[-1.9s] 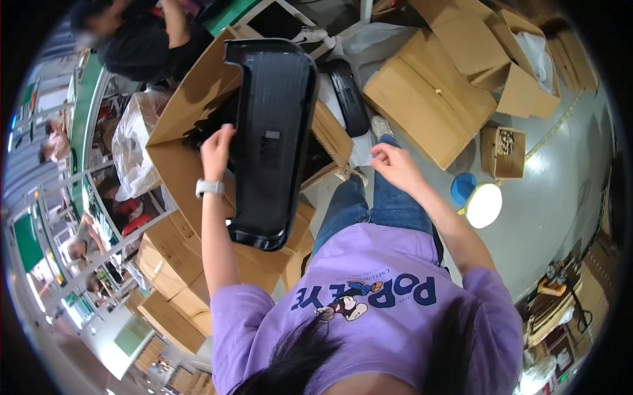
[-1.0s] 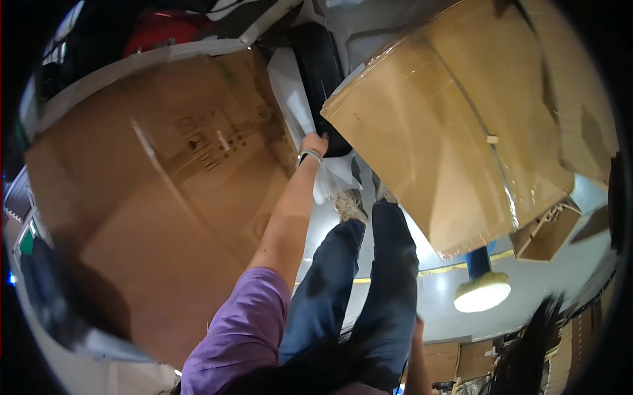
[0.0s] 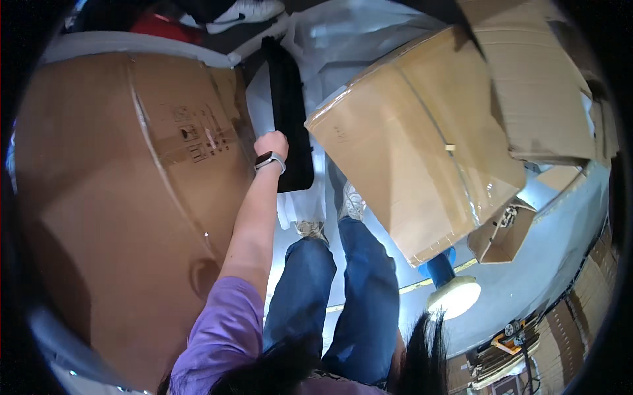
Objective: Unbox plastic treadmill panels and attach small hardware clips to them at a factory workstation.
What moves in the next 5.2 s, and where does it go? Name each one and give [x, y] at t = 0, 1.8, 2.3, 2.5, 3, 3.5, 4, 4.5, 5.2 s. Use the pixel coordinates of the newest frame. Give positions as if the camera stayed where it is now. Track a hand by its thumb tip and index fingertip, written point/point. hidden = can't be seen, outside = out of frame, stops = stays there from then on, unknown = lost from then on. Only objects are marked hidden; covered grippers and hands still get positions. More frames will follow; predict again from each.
black plastic treadmill panel: [289, 117] [71, 296] [81, 281] [74, 298] [50, 337] stops
black plastic treadmill panel: hidden hidden hidden hidden hidden [543, 89] [543, 89] [543, 89] [517, 138]
white foam wrapping sheet: [269, 118] [247, 165] [258, 149] [267, 136] [284, 123] stops
large open cardboard box: [539, 89] [539, 89] [539, 89] [539, 89] [539, 89] [550, 100] [547, 103] [535, 151] [525, 164]
left hand: [281, 137]/[277, 141] [79, 322]/[79, 317] [84, 328]/[85, 320] [73, 339]/[78, 330] outside [491, 376]/[481, 374] [563, 278]/[564, 264] [493, 287]/[488, 283] [474, 284]/[467, 283]
right hand: [381, 298]/[379, 295] [89, 363]/[120, 373] [117, 390]/[153, 392] outside/[222, 392] [401, 362]/[399, 357] [562, 205]/[578, 186] [566, 171]/[565, 169] [549, 246]/[548, 239] [536, 171]/[539, 161]

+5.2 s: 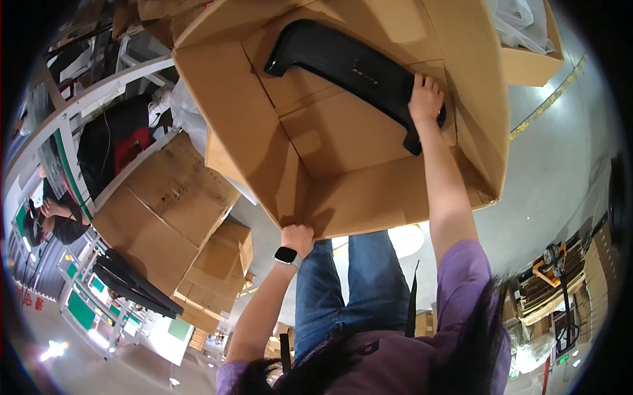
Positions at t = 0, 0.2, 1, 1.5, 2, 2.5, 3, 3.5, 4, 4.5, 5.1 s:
black plastic treadmill panel: [362, 73] [360, 84] [387, 103] [272, 253] [254, 272] [233, 249] [254, 248] [274, 253] [285, 200] [280, 174] [295, 146]
large open cardboard box: [341, 114] [336, 117] [256, 161] [256, 161] [364, 78] [521, 177] [549, 52] [515, 22] stops
left hand: [311, 237]/[305, 236] [321, 239]/[308, 233] [320, 294]/[323, 276] [254, 308]/[255, 304] [274, 323]/[278, 323] [268, 305]/[278, 312] [287, 305]/[294, 310] [293, 316]/[297, 319] [296, 264]/[295, 255] [280, 239]/[279, 238] [269, 208]/[269, 213]
right hand: [418, 91]/[419, 76] [413, 100]/[414, 92] [385, 253]/[421, 194] [313, 324]/[307, 304] [398, 162]/[401, 120] unknown

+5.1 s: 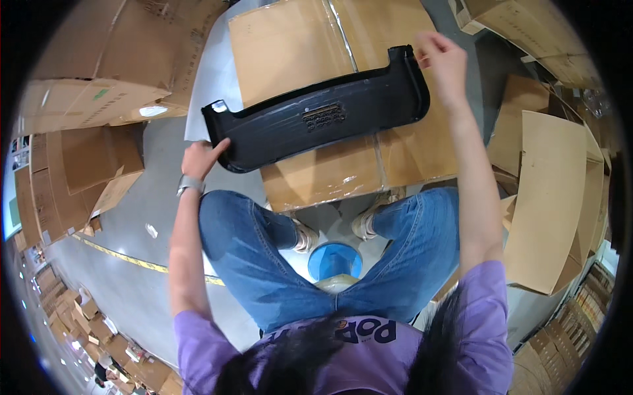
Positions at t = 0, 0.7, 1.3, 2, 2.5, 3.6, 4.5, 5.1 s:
small adhesive clip: [418, 54] [316, 152] [323, 119] [322, 132] [311, 140] [310, 148] [316, 150] [323, 146]
left hand: [224, 141]/[211, 151] [312, 174]/[310, 172] [316, 137]/[311, 142] [305, 157]/[310, 156] [297, 168]/[305, 171] [299, 172]/[300, 170] [301, 173]/[300, 174] [275, 185]/[266, 194]
right hand: [420, 40]/[417, 40] [314, 182]/[312, 176] [314, 142]/[314, 139] [310, 161]/[309, 149] [305, 175]/[306, 164] [303, 180]/[307, 171] [314, 160]/[311, 161] [321, 153]/[320, 157]

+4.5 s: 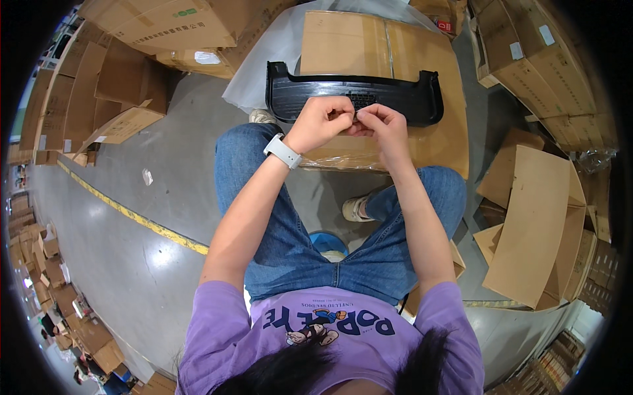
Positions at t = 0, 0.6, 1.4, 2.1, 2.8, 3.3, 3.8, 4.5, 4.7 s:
small adhesive clip: [355, 117] [361, 116] [352, 112] [387, 98] [379, 102] [376, 103] [372, 103] hidden hidden
left hand: [350, 116]/[347, 119] [331, 113]/[320, 120] [350, 116]/[348, 117] [352, 127]/[347, 131] [370, 127]/[362, 130] [371, 132]/[362, 136] [370, 134]/[362, 137] [367, 138]/[358, 139] [358, 126]/[354, 128]
right hand: [360, 112]/[357, 113] [366, 109]/[364, 113] [358, 112]/[358, 113] [387, 98]/[388, 101] [379, 101]/[381, 107] [377, 103]/[379, 109] [373, 103]/[383, 107] [381, 111]/[392, 111] [392, 126]/[391, 116]

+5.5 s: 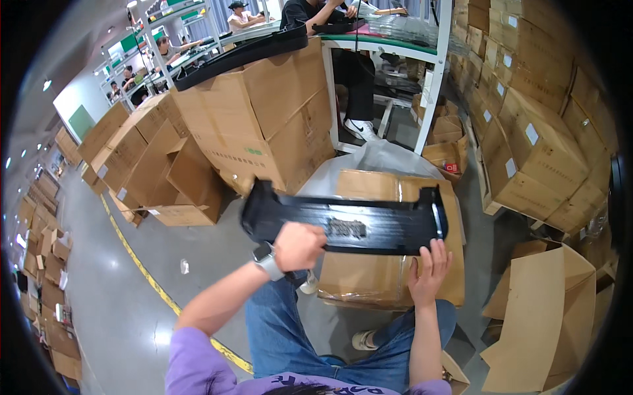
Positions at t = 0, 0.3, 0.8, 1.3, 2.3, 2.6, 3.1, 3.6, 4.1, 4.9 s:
black plastic treadmill panel: [345, 226] [250, 116] [223, 29] [243, 43] [254, 45] stops
small cardboard box of clips: [454, 375] [454, 375] [454, 375] [454, 375] [454, 375] [454, 375] [427, 390] [438, 387] [438, 387] [459, 368]
left hand: [318, 251]/[312, 246] [197, 144]/[193, 135] [215, 47]/[208, 45] [215, 53]/[213, 44] [338, 234]/[327, 236] [349, 292]/[344, 281] [323, 305]/[317, 296] [328, 308]/[326, 303] [333, 328]/[328, 322] [386, 280]/[380, 279]
right hand: [415, 259]/[421, 249] [401, 252]/[400, 244] [398, 258]/[394, 255] [393, 257]/[390, 254] [409, 271]/[406, 267] [461, 366]/[464, 363] [377, 378]/[374, 382] [388, 390]/[386, 394] [401, 386]/[402, 387] [468, 265]/[468, 265]

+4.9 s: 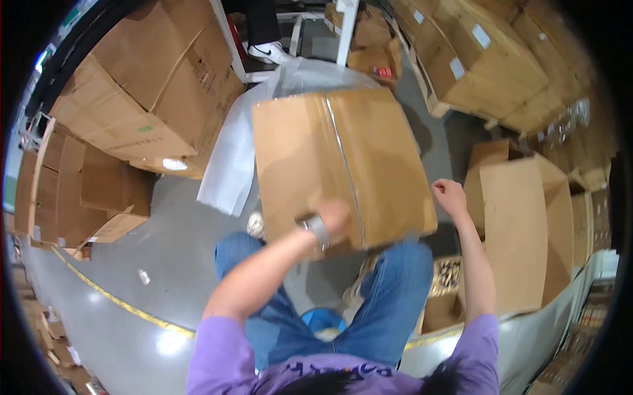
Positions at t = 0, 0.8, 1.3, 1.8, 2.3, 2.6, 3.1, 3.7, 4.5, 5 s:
taped cardboard carton: [341, 166] [341, 166] [341, 166] [341, 166] [341, 166] [341, 166] [341, 166] [341, 166] [343, 183] [316, 186]
small black box cutter: hidden hidden hidden [352, 85] [336, 97] [342, 134] [359, 203] [386, 249] [349, 250] [333, 247]
left hand: [350, 222]/[343, 222] [331, 236]/[327, 240] [317, 230]/[316, 237] [334, 203]/[331, 210] [351, 198]/[340, 201] [357, 218]/[343, 218] [338, 222]/[335, 224] [329, 220]/[336, 214] [347, 223]/[353, 222] [199, 239]/[212, 239]
right hand: [439, 186]/[439, 185] outside outside [343, 85]/[354, 92] [338, 102]/[341, 106] [346, 139]/[348, 142] [360, 195]/[362, 196] [381, 253]/[384, 259] [342, 256]/[344, 258] [330, 256]/[336, 252]

